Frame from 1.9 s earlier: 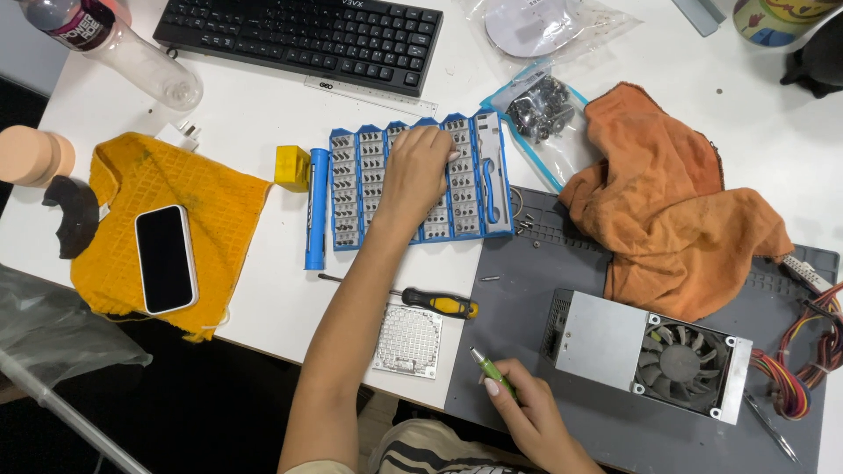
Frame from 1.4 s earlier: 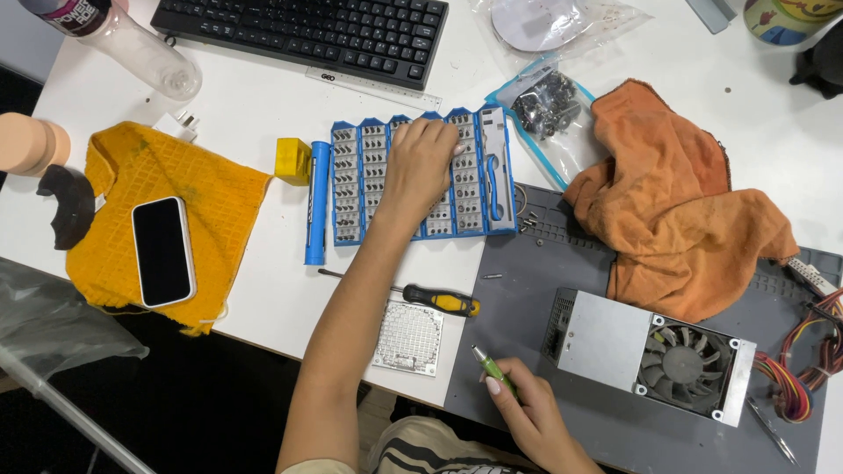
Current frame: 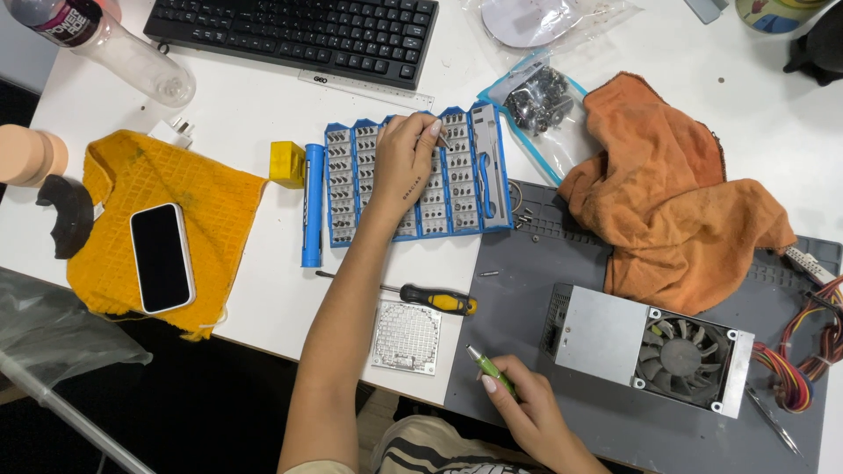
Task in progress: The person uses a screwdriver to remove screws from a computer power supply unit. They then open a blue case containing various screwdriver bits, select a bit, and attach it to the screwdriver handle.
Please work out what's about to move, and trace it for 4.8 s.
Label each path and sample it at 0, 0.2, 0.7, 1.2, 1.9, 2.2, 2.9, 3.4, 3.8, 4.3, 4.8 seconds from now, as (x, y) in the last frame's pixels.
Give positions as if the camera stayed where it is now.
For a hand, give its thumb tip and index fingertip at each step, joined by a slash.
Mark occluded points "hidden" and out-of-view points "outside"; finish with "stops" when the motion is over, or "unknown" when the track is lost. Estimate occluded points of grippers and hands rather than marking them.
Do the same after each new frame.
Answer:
green precision screwdriver: (497, 375) (496, 376) (495, 377) (493, 378) (491, 374) (468, 378) (414, 355) (432, 371) (442, 377) stops
left hand: (435, 125)/(443, 136) (440, 126)/(443, 138) (454, 141)/(450, 145) (454, 144)/(447, 149) (412, 150)/(416, 146) (377, 174)/(376, 168) (362, 165)/(360, 163) (358, 165)/(368, 165) (383, 184)/(381, 165) (378, 175)/(374, 169) (376, 173)/(374, 181)
right hand: (489, 380)/(483, 385) (488, 380)/(483, 385) (486, 382)/(482, 386) (485, 383)/(481, 387) (483, 382)/(478, 386) (461, 386)/(458, 391) (409, 352)/(404, 374) (425, 362)/(422, 386) (433, 371)/(429, 389) (431, 372)/(427, 389) (438, 377)/(428, 389)

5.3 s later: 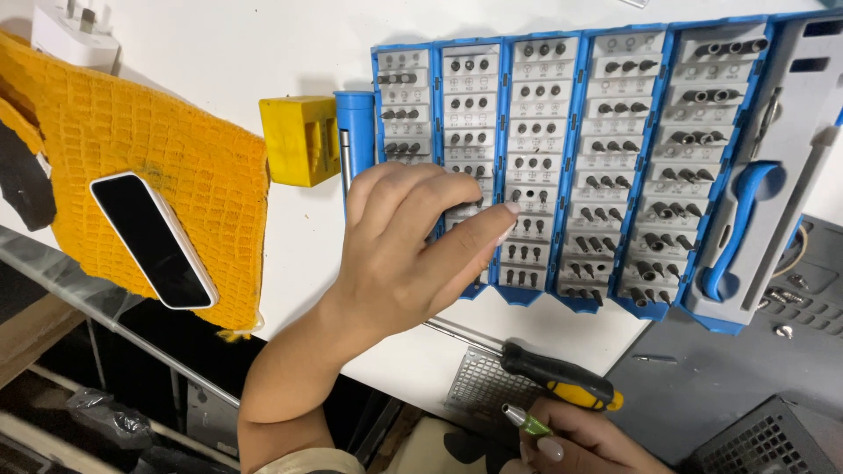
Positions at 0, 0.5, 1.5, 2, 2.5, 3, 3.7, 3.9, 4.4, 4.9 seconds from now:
left hand: (497, 211)/(510, 211) (501, 220)/(514, 203) (502, 225)/(502, 197) (498, 217)/(496, 167) (502, 220)/(488, 156) (348, 163)/(203, 100) (510, 37)/(530, 72) (522, 31)/(524, 74) (538, 52)/(506, 73) (527, 64)/(523, 74)
right hand: (541, 436)/(520, 424) (528, 425)/(522, 447) (529, 426)/(516, 435) (530, 427)/(517, 433) (531, 425)/(518, 434) (533, 424)/(517, 432) (536, 434)/(521, 455) (539, 433)/(518, 449) (532, 421)/(517, 440) (531, 417)/(520, 439)

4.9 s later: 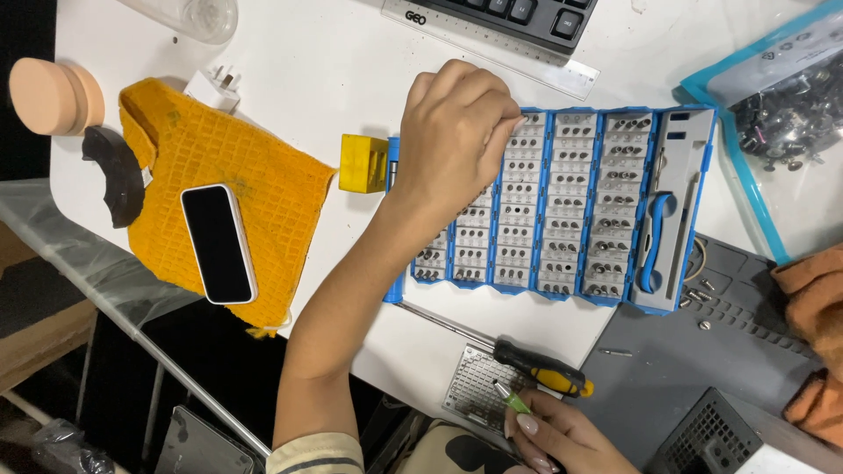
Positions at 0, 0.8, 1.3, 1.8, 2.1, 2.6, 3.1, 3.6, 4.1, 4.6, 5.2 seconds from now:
green precision screwdriver: (527, 415) (525, 415) (529, 415) (522, 442) outside (531, 169) (533, 171) (535, 177) outside outside outside
small metal screwdriver bit: hidden hidden hidden hidden hidden hidden hidden (473, 99) outside outside outside
left hand: (515, 116)/(513, 122) (528, 117)/(501, 122) (504, 106)/(505, 122) (495, 117)/(513, 120) (492, 111)/(513, 122) (514, 102)/(510, 107) (485, 124)/(495, 123) (480, 102)/(453, 112) outside outside outside
right hand: (518, 408)/(508, 431) (517, 411)/(504, 431) (521, 411)/(503, 432) (513, 438)/(498, 442) outside/(757, 453) (500, 178)/(531, 177) (524, 180)/(544, 179) (520, 186)/(544, 190) outside/(644, 417) outside outside

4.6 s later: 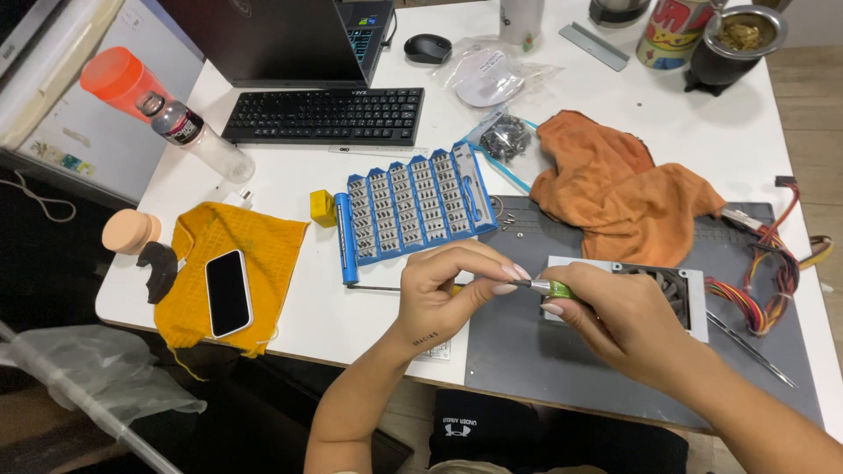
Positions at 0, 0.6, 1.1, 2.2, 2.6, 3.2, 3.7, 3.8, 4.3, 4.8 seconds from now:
green precision screwdriver: (569, 292) (701, 404) (688, 434) (685, 371) (603, 280) (568, 280) (554, 288) (553, 288) (541, 277) (534, 277)
small metal screwdriver bit: (523, 282) (659, 394) (652, 420) (606, 367) (552, 287) (532, 289) (526, 288) (524, 288) (520, 286) (515, 284)
left hand: (514, 284)/(516, 278) (675, 408)/(679, 390) (657, 413)/(668, 418) (589, 372)/(582, 350) (538, 326)/(532, 324) (522, 315)/(521, 317) (511, 309)/(514, 313) (509, 303)/(513, 305) (521, 282)/(526, 288) (530, 300)/(512, 283)
right hand: (551, 300)/(536, 284) (686, 414)/(662, 384) (681, 437)/(643, 434) (705, 369)/(691, 361) (613, 276)/(617, 275) (572, 278)/(575, 268) (551, 284)/(571, 272) (550, 287)/(566, 272) (553, 276)/(559, 269) (540, 263)/(563, 285)

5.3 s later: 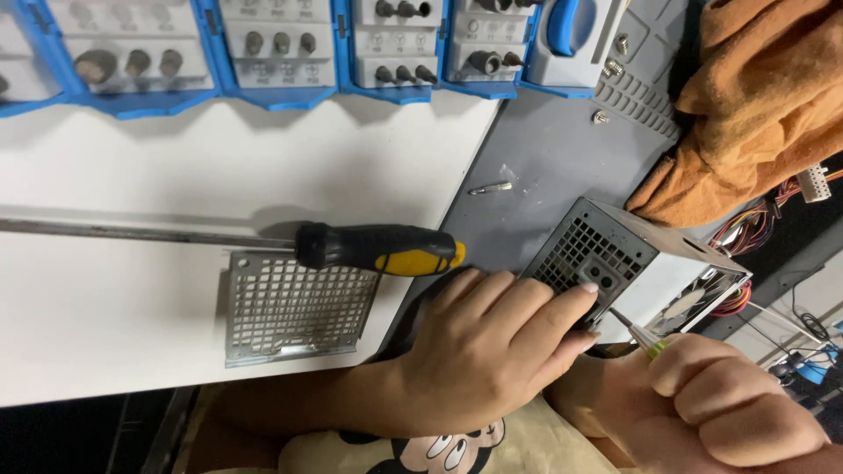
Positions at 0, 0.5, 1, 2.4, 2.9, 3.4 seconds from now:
green precision screwdriver: (661, 350) (656, 346) (658, 355) (665, 394) (642, 383) (611, 368)
small metal screwdriver bit: (619, 317) (623, 311) (623, 319) (625, 351) (613, 340) (597, 325)
left hand: (596, 328)/(590, 290) (598, 321)/(583, 278) (603, 316)/(592, 283) (612, 300)/(567, 308) (628, 277)/(571, 307) (630, 307)/(585, 306)
right hand: outside/(730, 457) (781, 440)/(712, 444) (735, 427)/(710, 447) (705, 437)/(727, 447) unknown

